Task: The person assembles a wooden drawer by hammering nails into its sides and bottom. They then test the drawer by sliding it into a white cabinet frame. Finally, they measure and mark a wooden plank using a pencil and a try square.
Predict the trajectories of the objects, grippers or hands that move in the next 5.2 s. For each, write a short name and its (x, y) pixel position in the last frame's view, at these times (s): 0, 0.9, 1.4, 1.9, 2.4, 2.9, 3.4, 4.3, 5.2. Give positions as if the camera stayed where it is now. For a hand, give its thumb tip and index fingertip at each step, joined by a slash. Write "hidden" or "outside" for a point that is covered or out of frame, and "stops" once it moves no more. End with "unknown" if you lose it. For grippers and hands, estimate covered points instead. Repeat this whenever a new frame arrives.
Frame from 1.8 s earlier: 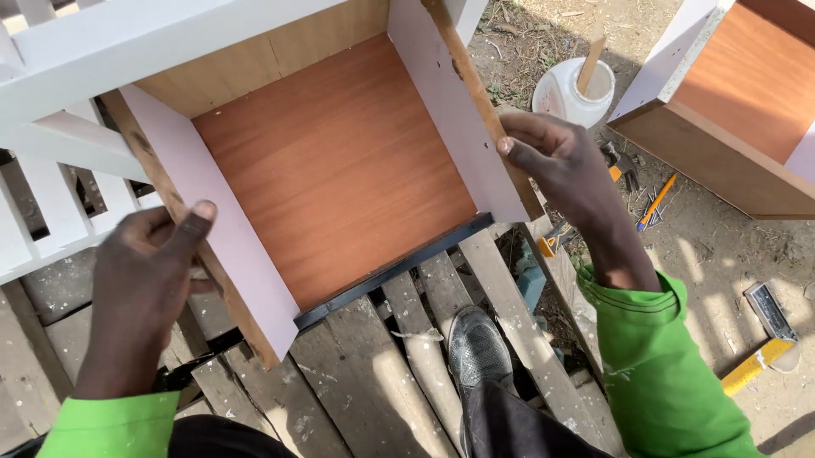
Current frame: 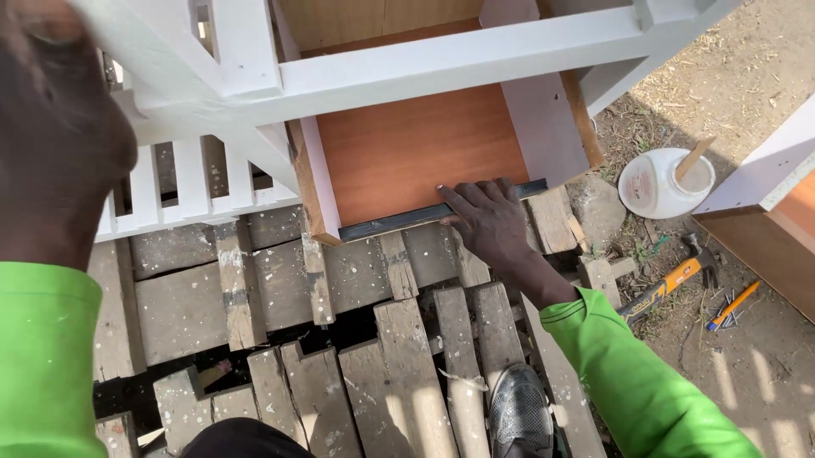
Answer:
wooden drawer with black edge strip: (414, 134) (406, 49) (404, 99) (398, 48) (395, 36) (390, 31) (392, 32) (399, 33) (387, 39)
right hand: (441, 217)/(440, 187) (424, 161)/(423, 139) (427, 163)/(426, 139) (421, 153)/(421, 136) (424, 146)/(423, 130) (422, 152)/(429, 132) (417, 155)/(421, 136) (415, 157)/(424, 142) (402, 146)/(414, 121)

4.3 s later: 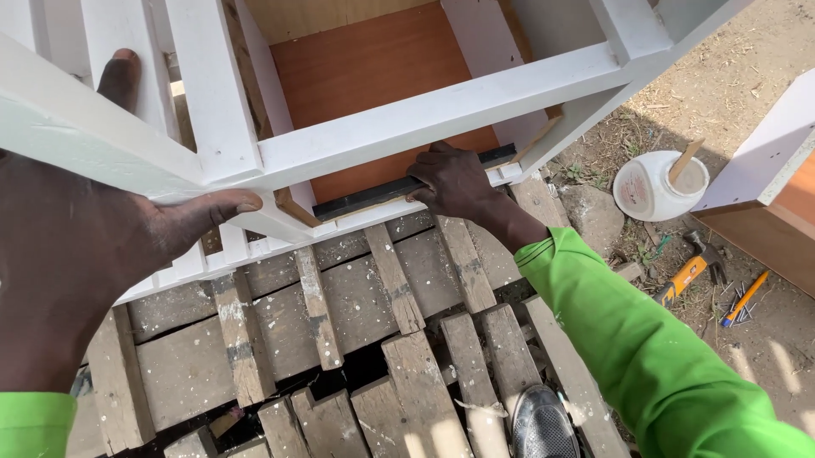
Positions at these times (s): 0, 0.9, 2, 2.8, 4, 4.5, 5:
wooden drawer with black edge strip: (376, 76) (364, 83) (375, 83) (382, 88) (392, 145) (378, 92) (381, 91)
left hand: (242, 210)/(117, 51) (244, 216)/(111, 68) (262, 193)/(127, 133) (279, 191)/(125, 163) (273, 176)/(97, 142) (284, 183)/(95, 109) (278, 177)/(64, 108)
right hand: (406, 194)/(413, 177) (391, 183)/(400, 157) (404, 184)/(407, 165) (408, 182)/(413, 166) (406, 176)/(407, 157) (406, 182)/(411, 160) (409, 180)/(416, 158)

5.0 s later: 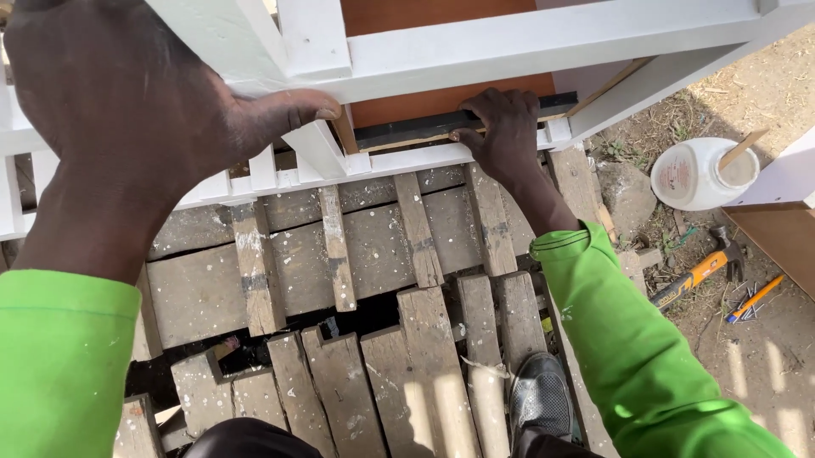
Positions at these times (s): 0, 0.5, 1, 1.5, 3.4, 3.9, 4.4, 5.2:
wooden drawer with black edge strip: (439, 25) (429, 15) (438, 17) (438, 27) (467, 222) (464, 233) (462, 233) (496, 219)
left hand: (337, 101)/outside (329, 118)/(179, 7) (325, 112)/(163, 1) (331, 103)/outside (308, 118)/(166, 44) (382, 284)/(343, 255) (395, 269)/(342, 249) outside
right hand: (452, 132)/(465, 108) (438, 138)/(448, 119) (445, 129)/(456, 110) (449, 134)/(455, 114) (475, 344)/(463, 339) (500, 335)/(507, 321) (597, 291)/(619, 293) (598, 282)/(616, 295)

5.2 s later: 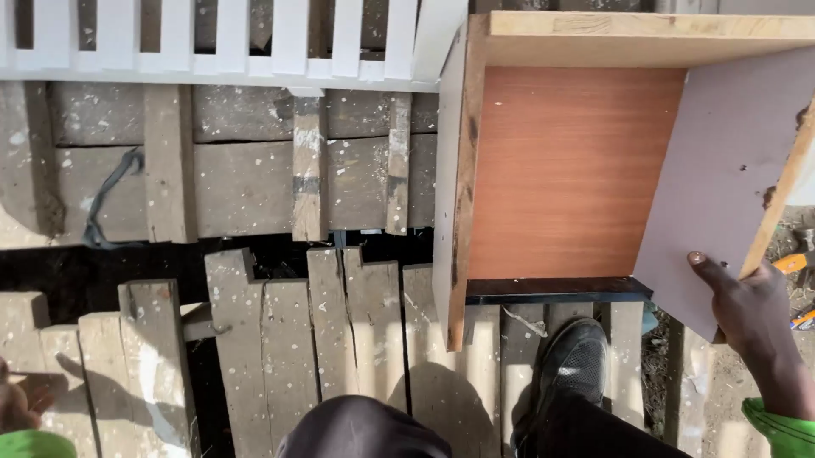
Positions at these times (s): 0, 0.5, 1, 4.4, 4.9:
wooden drawer with black edge strip: (586, 172) (593, 162) (584, 170) (181, 198) (181, 198)
right hand: (692, 255)/(704, 273) (698, 251)/(699, 266) (696, 244)/(698, 249) (506, 289)/(490, 272) (540, 311)/(530, 288)

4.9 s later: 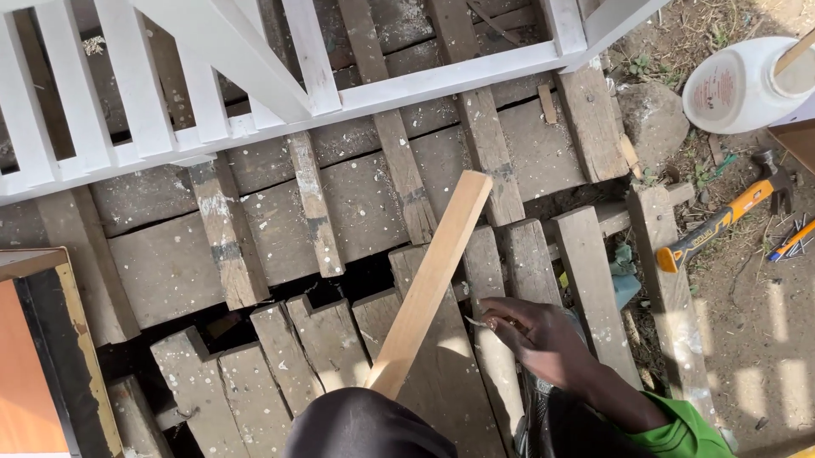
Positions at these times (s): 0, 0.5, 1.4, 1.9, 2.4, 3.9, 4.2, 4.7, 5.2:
long narrow wooden plank: hidden (337, 198) (332, 189) (333, 200) (328, 176) (363, 235) (359, 240) (360, 245) (353, 221)
orange pen with blue cap: (793, 240) (793, 240) (793, 240) (793, 240) outside (413, 309) (410, 313) (406, 309) (406, 303)
right hand: (492, 323)/(480, 299) (494, 334)/(480, 310) (641, 280)/(622, 274) (801, 243)/(797, 246) outside (391, 344)/(395, 337) (383, 343)/(394, 339) (380, 338)/(387, 331) (380, 337)/(392, 329)

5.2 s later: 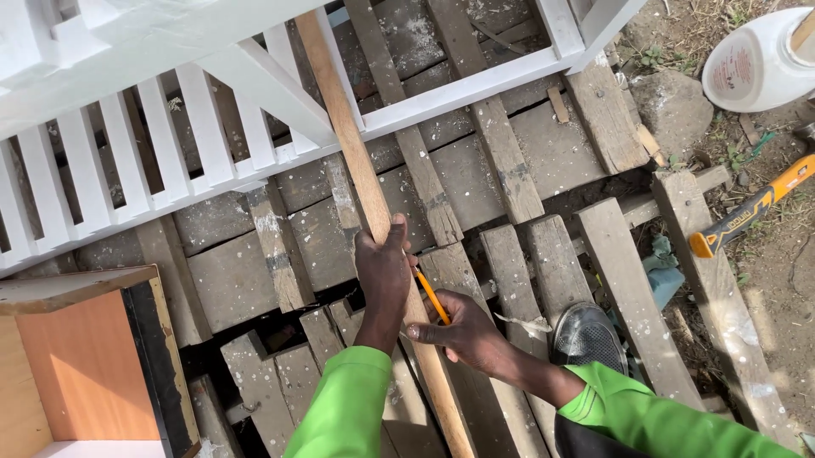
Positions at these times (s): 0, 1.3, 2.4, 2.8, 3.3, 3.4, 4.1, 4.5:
left hand: (394, 215)/(380, 230) (401, 212)/(363, 218) (398, 212)/(370, 220) (399, 212)/(374, 222) (402, 209)/(384, 221) (403, 210)/(384, 222) (396, 212)/(376, 222) (403, 220)/(375, 222)
right hand: (409, 330)/(422, 324) (417, 317)/(429, 324) (418, 318)/(427, 319) (415, 319)/(429, 323) (423, 317)/(432, 320) (423, 319)/(436, 323) (416, 322)/(430, 329) (425, 326)/(445, 337)

